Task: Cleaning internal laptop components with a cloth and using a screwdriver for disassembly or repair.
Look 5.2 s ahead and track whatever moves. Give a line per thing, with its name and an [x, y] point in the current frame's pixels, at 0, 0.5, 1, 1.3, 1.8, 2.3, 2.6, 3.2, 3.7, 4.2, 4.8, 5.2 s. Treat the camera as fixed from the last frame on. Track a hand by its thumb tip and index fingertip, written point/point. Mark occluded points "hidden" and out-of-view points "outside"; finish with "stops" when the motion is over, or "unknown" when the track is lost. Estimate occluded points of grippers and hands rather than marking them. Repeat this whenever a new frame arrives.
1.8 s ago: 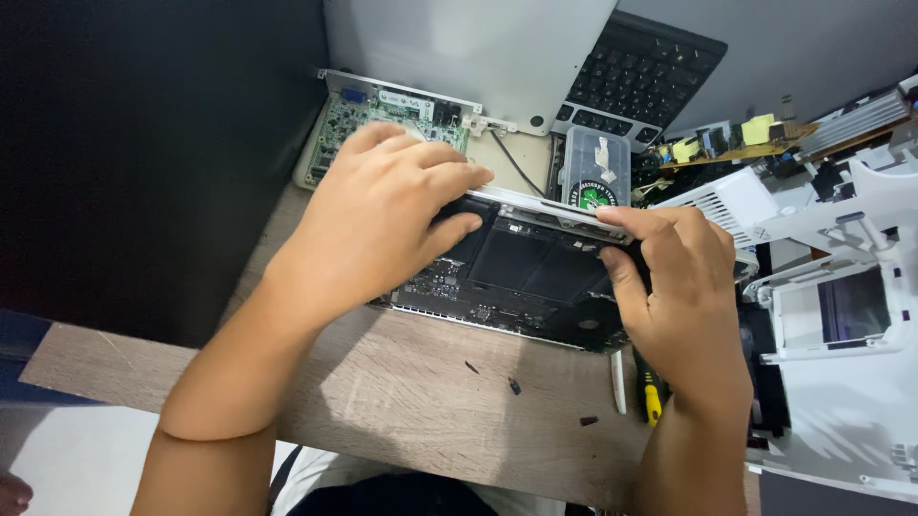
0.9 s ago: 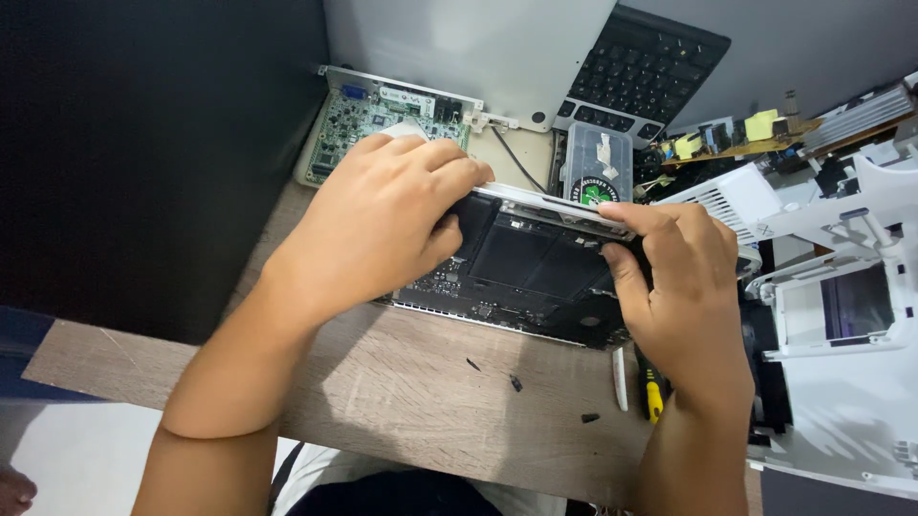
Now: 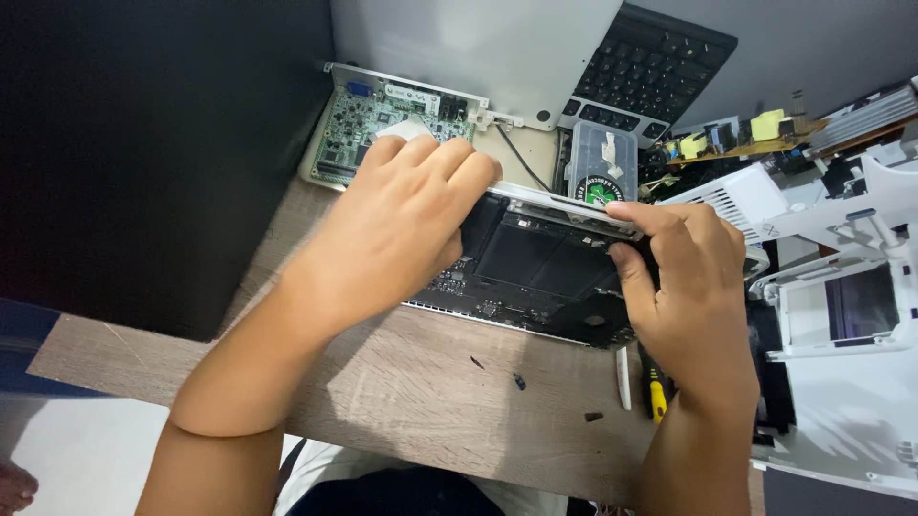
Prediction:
open laptop with exposed internals: [522, 269] [521, 269] [522, 270] [522, 273] [511, 269] [512, 266] [510, 271] [489, 313] [483, 329] [488, 331] [495, 343] [495, 341]
left hand: [435, 222]/[472, 194] [439, 221]/[471, 194] [429, 216]/[471, 197] [438, 221]/[480, 187] [401, 251]/[399, 235] [411, 250]/[403, 246] [408, 256]/[399, 250] [396, 261]/[385, 262] [388, 265]/[380, 252] [392, 267]/[381, 251] [397, 278]/[361, 292] [395, 279]/[360, 292]
right hand: [619, 247]/[617, 210] [617, 247]/[615, 209] [620, 245]/[617, 210] [619, 246]/[619, 208] [600, 240]/[608, 204] [653, 296]/[739, 267] [635, 296]/[695, 265] [600, 313]/[637, 277] [606, 319]/[650, 281] [638, 336]/[637, 320] [635, 354]/[628, 331] [635, 358]/[631, 337]

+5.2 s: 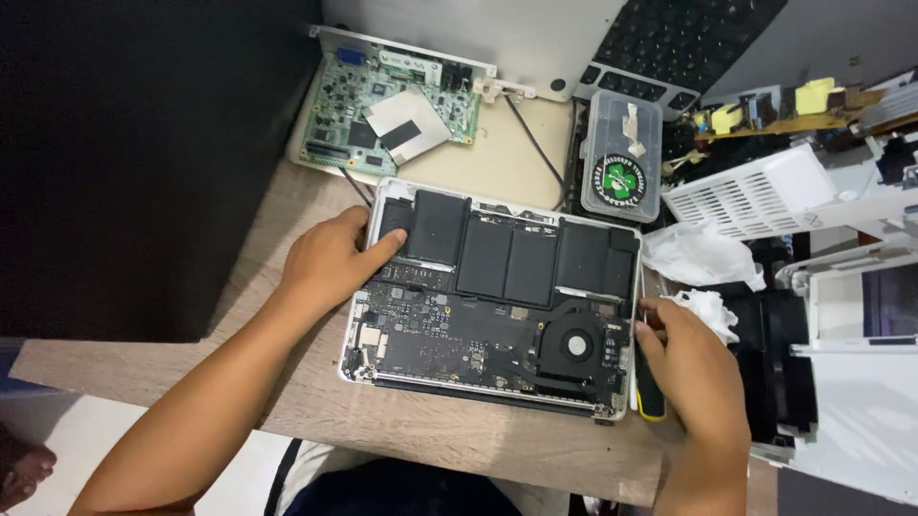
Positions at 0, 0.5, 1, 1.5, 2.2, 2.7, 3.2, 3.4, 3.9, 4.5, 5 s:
black and yellow screwdriver: [643, 351] [647, 358] [736, 334] [822, 344] [758, 361] [779, 309] [753, 306] [751, 304] [749, 304] [748, 304] [754, 313]
right hand: [643, 329]/[640, 308] [641, 345]/[648, 310] [762, 322]/[730, 312] [839, 358]/[842, 337] [858, 355]/[814, 331] [757, 300]/[724, 286] [731, 299]/[702, 284] [731, 296]/[702, 282] [730, 296]/[701, 282] [728, 298]/[700, 281] [718, 311]/[696, 290]

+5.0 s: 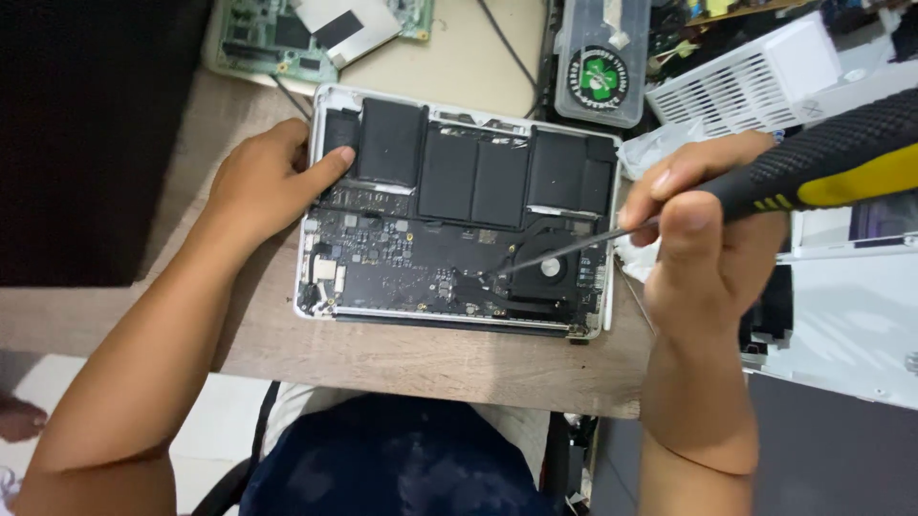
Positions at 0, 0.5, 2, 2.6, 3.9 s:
black and yellow screwdriver: [739, 193] [917, 215] [856, 186] [851, 108] outside
left hand: [345, 152]/[310, 170] [342, 155]/[313, 167] [329, 165]/[304, 180] stops
right hand: [697, 199]/[673, 184] outside outside outside outside

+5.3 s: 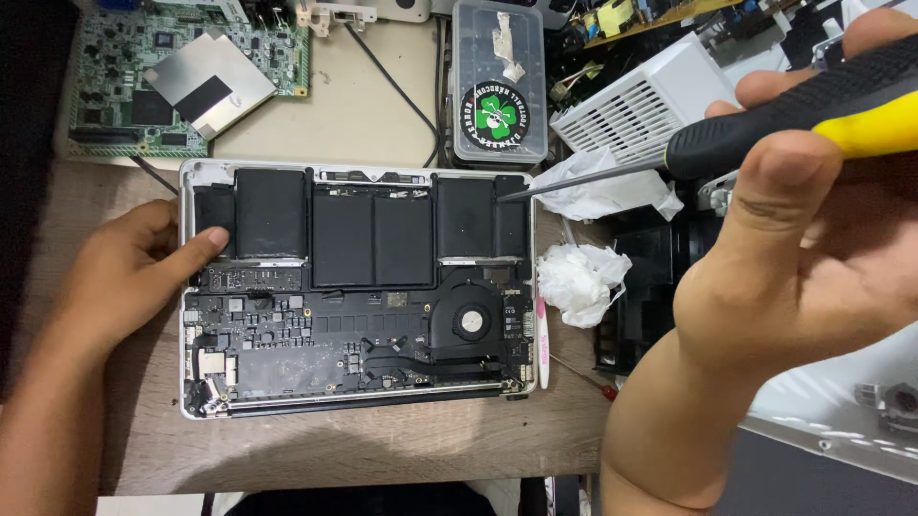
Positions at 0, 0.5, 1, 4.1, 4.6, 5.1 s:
black and yellow screwdriver: [703, 149] [719, 158] [705, 173] hidden hidden [679, 149]
left hand: [216, 234]/[200, 251] [222, 237]/[198, 254] [226, 238]/[199, 256] [330, 330]/[324, 306] [259, 268]/[229, 269] [253, 258]/[263, 245]
right hand: [800, 135]/[846, 75] [825, 142]/[897, 96] [793, 147]/[871, 112] unknown

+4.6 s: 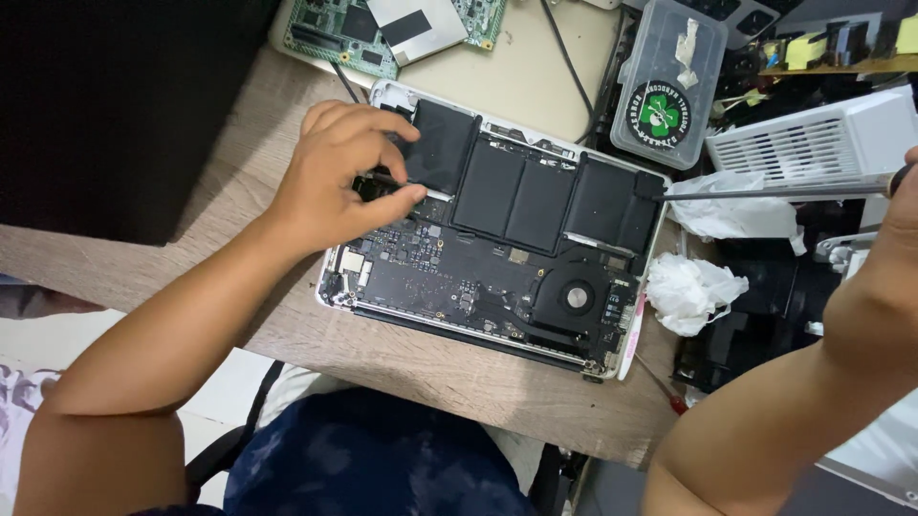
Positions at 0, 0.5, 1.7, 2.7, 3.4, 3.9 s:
black and yellow screwdriver: hidden [891, 186] outside [737, 327] [667, 293] [662, 292]
left hand: [423, 192]/[400, 185] [423, 181]/[433, 173] [422, 191]/[438, 181] [431, 208]/[442, 201] [421, 183]/[431, 176] [415, 179]/[433, 172]

